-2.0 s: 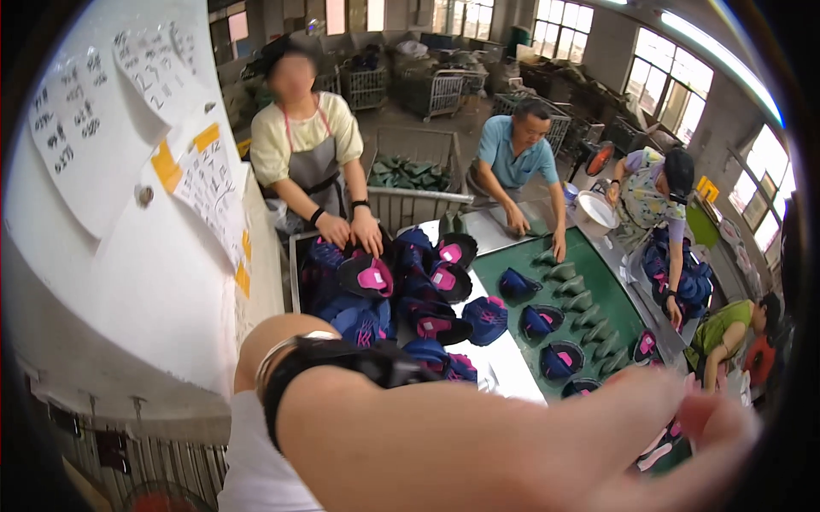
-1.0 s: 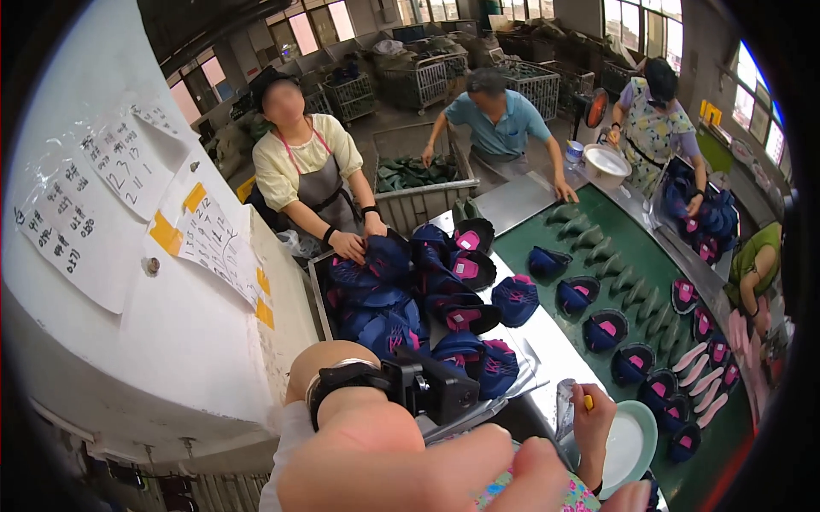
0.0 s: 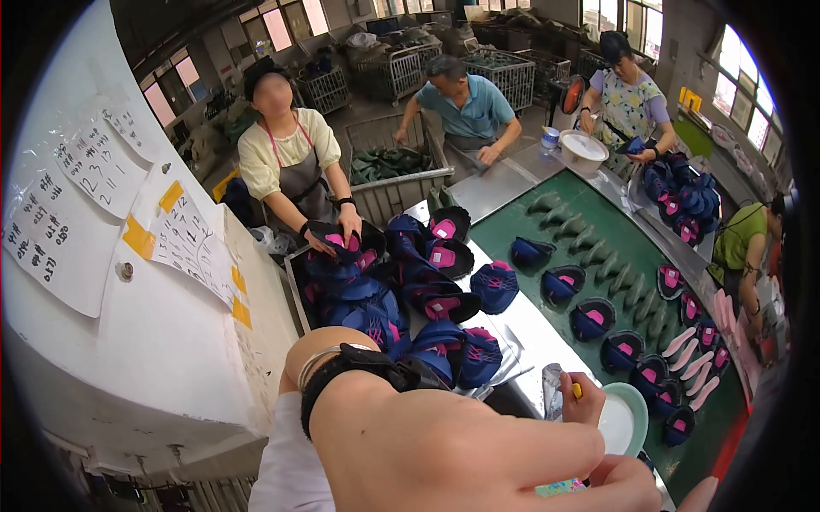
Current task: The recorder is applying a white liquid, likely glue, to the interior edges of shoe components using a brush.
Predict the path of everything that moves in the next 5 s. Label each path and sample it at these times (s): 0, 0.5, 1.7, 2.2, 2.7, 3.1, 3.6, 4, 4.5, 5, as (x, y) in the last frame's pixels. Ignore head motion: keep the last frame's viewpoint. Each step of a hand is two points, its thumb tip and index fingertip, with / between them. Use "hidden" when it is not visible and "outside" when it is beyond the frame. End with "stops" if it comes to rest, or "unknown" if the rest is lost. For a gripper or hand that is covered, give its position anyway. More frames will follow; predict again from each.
yellow-handled glue brush: (577, 389) (575, 390) (573, 390) (574, 395) (575, 391) (566, 376) (576, 365) (573, 337) (538, 384) (627, 411)
navy shoe upper with pink lining: (495, 287) (495, 287) (495, 287) (495, 287) (495, 287) (495, 287) (518, 291) (542, 314) (514, 350) (499, 347)
left hand: outside outside (577, 465)/(599, 476) (588, 439)/(606, 443) (614, 388)/(627, 392) (506, 253)/(509, 243) (510, 286)/(516, 285) (523, 343)/(533, 339) (497, 371)/(501, 317) (461, 332)/(483, 330)
right hand: (564, 378)/(566, 380) (563, 378)/(567, 382) (561, 378)/(566, 382) (561, 379)/(566, 382) (561, 376)/(563, 380) (558, 364)/(562, 369) (571, 358)/(572, 359) (548, 350)/(550, 338) (507, 404)/(512, 382) (618, 392)/(615, 388)

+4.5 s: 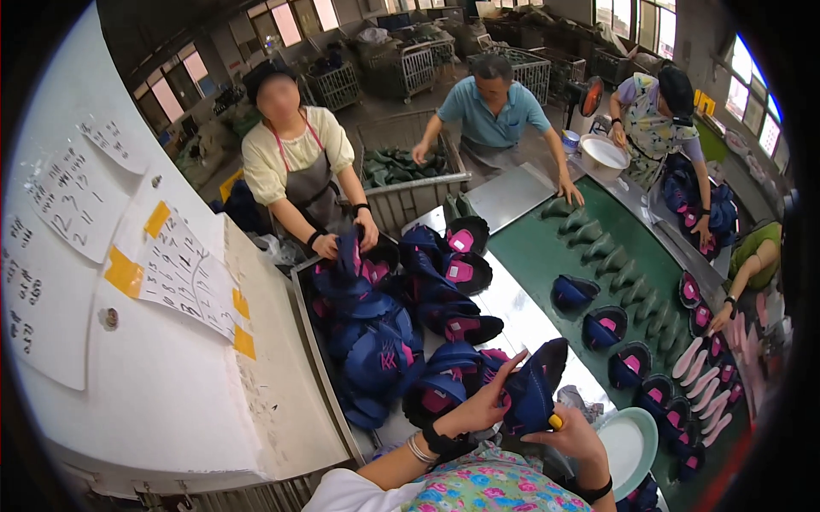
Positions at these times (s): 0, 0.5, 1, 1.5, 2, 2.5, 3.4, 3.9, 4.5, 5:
yellow-handled glue brush: (556, 421) (640, 450) (620, 487) (611, 479) (609, 482) (639, 473) (637, 490) (638, 507) stops
navy shoe upper with pink lining: (534, 387) (521, 378) outside outside (559, 482) (585, 479) (612, 453) stops
left hand: (515, 406)/(523, 350) (479, 363)/(501, 359) outside outside (539, 474)/(545, 466) (573, 468)/(576, 464) (589, 455)/(596, 439) (591, 454)/(595, 439) (594, 454)/(599, 432) (589, 454)/(596, 433)
right hand: (524, 442)/(530, 418) (633, 431)/(631, 426) (621, 485)/(621, 485) (608, 476)/(610, 475) (606, 480)/(608, 479) (636, 476)/(637, 469) (640, 485)/(636, 490) (642, 505)/(639, 503) stops

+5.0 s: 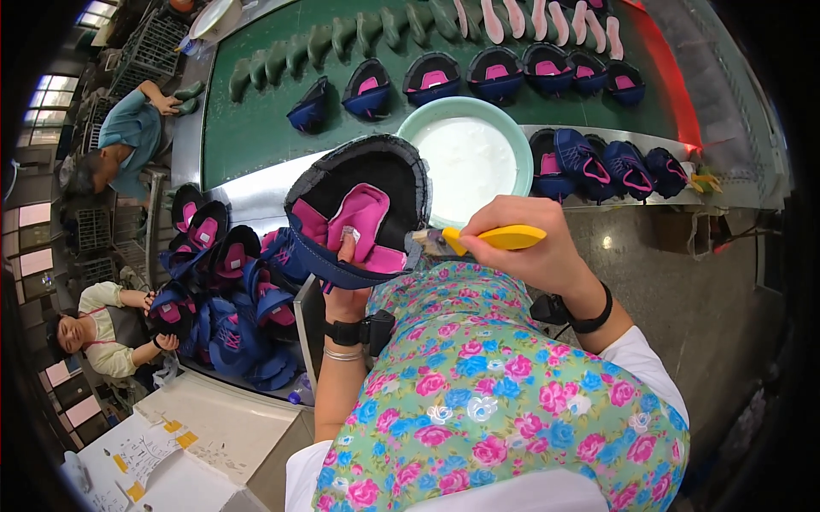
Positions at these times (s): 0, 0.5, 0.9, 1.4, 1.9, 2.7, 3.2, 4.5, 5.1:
yellow-handled glue brush: (477, 239) (485, 183) (475, 208) (463, 219) (482, 187) (486, 177) (506, 186) (463, 151) (368, 155)
navy shoe upper with pink lining: (356, 212) (354, 211) (349, 209) (344, 207) (342, 232) (444, 258) (468, 251) (303, 164) (336, 111)
left hand: (352, 239)/(330, 220) (352, 237)/(330, 213) (346, 234)/(324, 213) (341, 234)/(320, 213) (318, 247)/(322, 231) (422, 237)/(444, 235) (442, 230)/(471, 248) (292, 183)/(278, 173) (299, 180)/(291, 166)
right hand: (470, 243)/(476, 234) (479, 188)/(485, 180) (468, 214)/(472, 207) (455, 221)/(460, 217) (478, 188)/(479, 184) (488, 184)/(484, 174) (507, 194)/(504, 185) (470, 128)/(468, 145) (364, 129)/(373, 145)

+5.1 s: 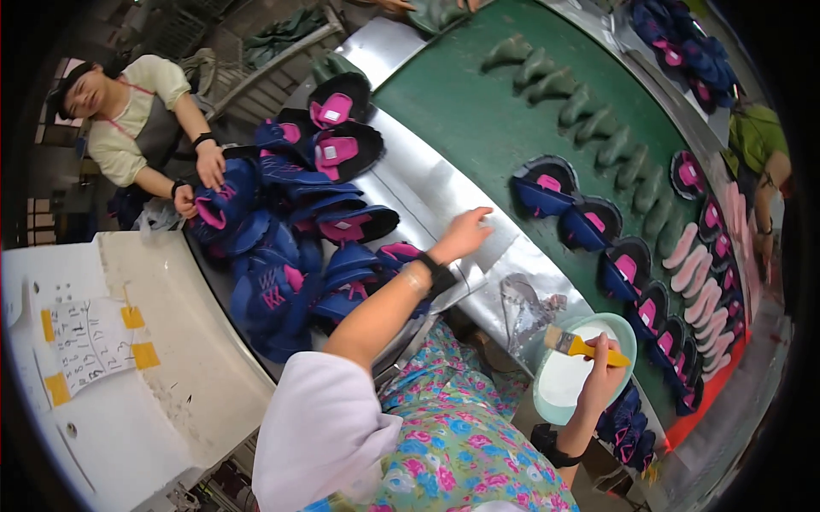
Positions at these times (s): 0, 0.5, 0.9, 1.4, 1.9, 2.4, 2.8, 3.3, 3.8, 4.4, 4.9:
yellow-handled glue brush: (584, 348) (551, 309) (482, 336) (523, 408) (588, 395) (582, 386) (597, 409) (595, 402) (577, 424) (603, 403) (560, 403)
navy shoe upper with pink lining: (352, 224) (362, 201) (455, 268) (514, 361) (489, 437) (508, 409) (538, 394) (548, 392) (555, 368) (541, 356) (511, 393)
left hand: (487, 232)/(491, 208) (348, 200)/(345, 187) (427, 259)/(439, 241) (479, 365)/(467, 313) (463, 426)/(480, 405) (472, 393)/(489, 371) (515, 375)/(526, 357) (513, 374)/(531, 353) (517, 365)/(530, 318) (495, 328)/(513, 314) (505, 348)/(514, 345)
right hand: (606, 336)/(592, 343) (535, 287)/(532, 283) (479, 333)/(468, 311) (501, 415)/(502, 387) (591, 392)/(589, 390) (579, 384)/(582, 382) (594, 415)/(599, 405) (599, 401)/(594, 399) (582, 420)/(573, 421) (605, 401)/(603, 399) (555, 415)/(560, 399)

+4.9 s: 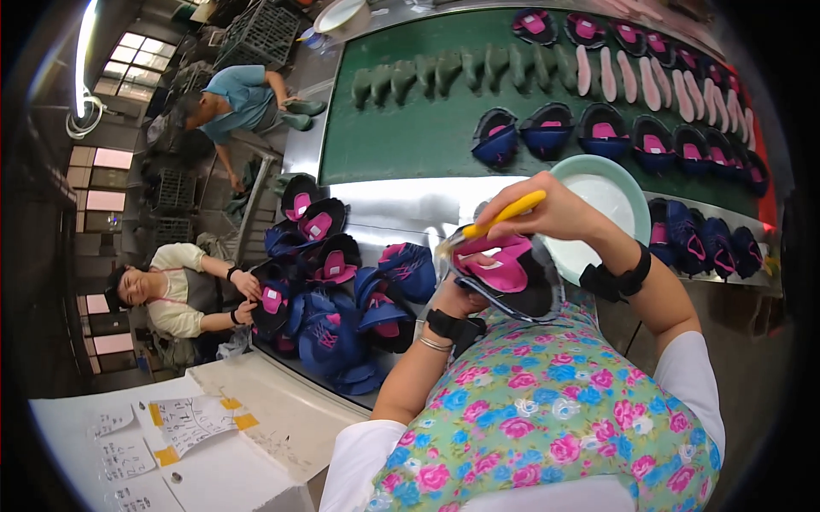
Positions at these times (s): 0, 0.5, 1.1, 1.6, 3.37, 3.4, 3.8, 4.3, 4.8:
yellow-handled glue brush: (487, 223) (554, 206) (603, 213) (570, 210) (446, 219) (446, 218) (456, 236) (552, 216) (625, 249)
navy shoe upper with pink lining: (505, 270) (508, 271) (445, 168) (497, 137) stops
navy shoe upper with pink lining: (407, 270) (407, 270) (407, 270) (407, 270) (420, 222) (416, 214) (427, 204) (463, 233) (492, 328)
left hand: (481, 247)/(494, 243) (496, 263)/(496, 259) (434, 176)/(426, 169) (463, 189)/(461, 182) (405, 260)/(372, 224) (403, 256)/(355, 222) (426, 246)/(378, 200) (435, 240)/(420, 214) (490, 343)/(510, 325)
right hand: (495, 234)/(486, 221) (550, 204)/(559, 208) (611, 199)/(609, 210) (574, 194)/(574, 203) (445, 259)/(438, 222) (443, 256)/(437, 217) (448, 269)/(443, 237) (536, 216)/(532, 201) (621, 246)/(623, 246)

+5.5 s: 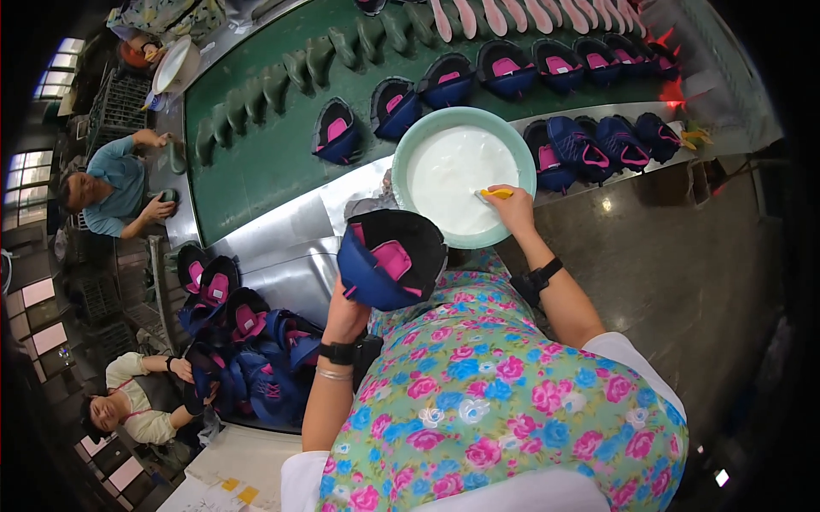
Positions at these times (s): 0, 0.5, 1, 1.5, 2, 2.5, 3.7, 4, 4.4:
yellow-handled glue brush: (495, 193) (448, 189) (459, 211) (444, 248) (421, 264) (422, 259) (302, 250) (353, 222) (357, 184)
navy shoe upper with pink lining: (391, 260) (411, 248) (372, 229) (343, 224) (326, 233) (325, 233) (374, 278) (361, 274) (365, 277)
left hand: (364, 277)/(362, 253) (384, 259)/(385, 235) (337, 260)/(339, 237) (328, 261)/(318, 239) (313, 271)/(299, 249) (310, 271)/(293, 250) (339, 292)/(349, 259) (322, 284)/(344, 261) (327, 289)/(329, 265)
right hand: (486, 196)/(490, 191) (447, 195)/(445, 183) (446, 214)/(458, 211) (439, 248)/(442, 241) (416, 274)/(420, 258) (412, 267)/(418, 257) (302, 265)/(301, 251) (351, 234)/(356, 219) (339, 178)/(361, 182)

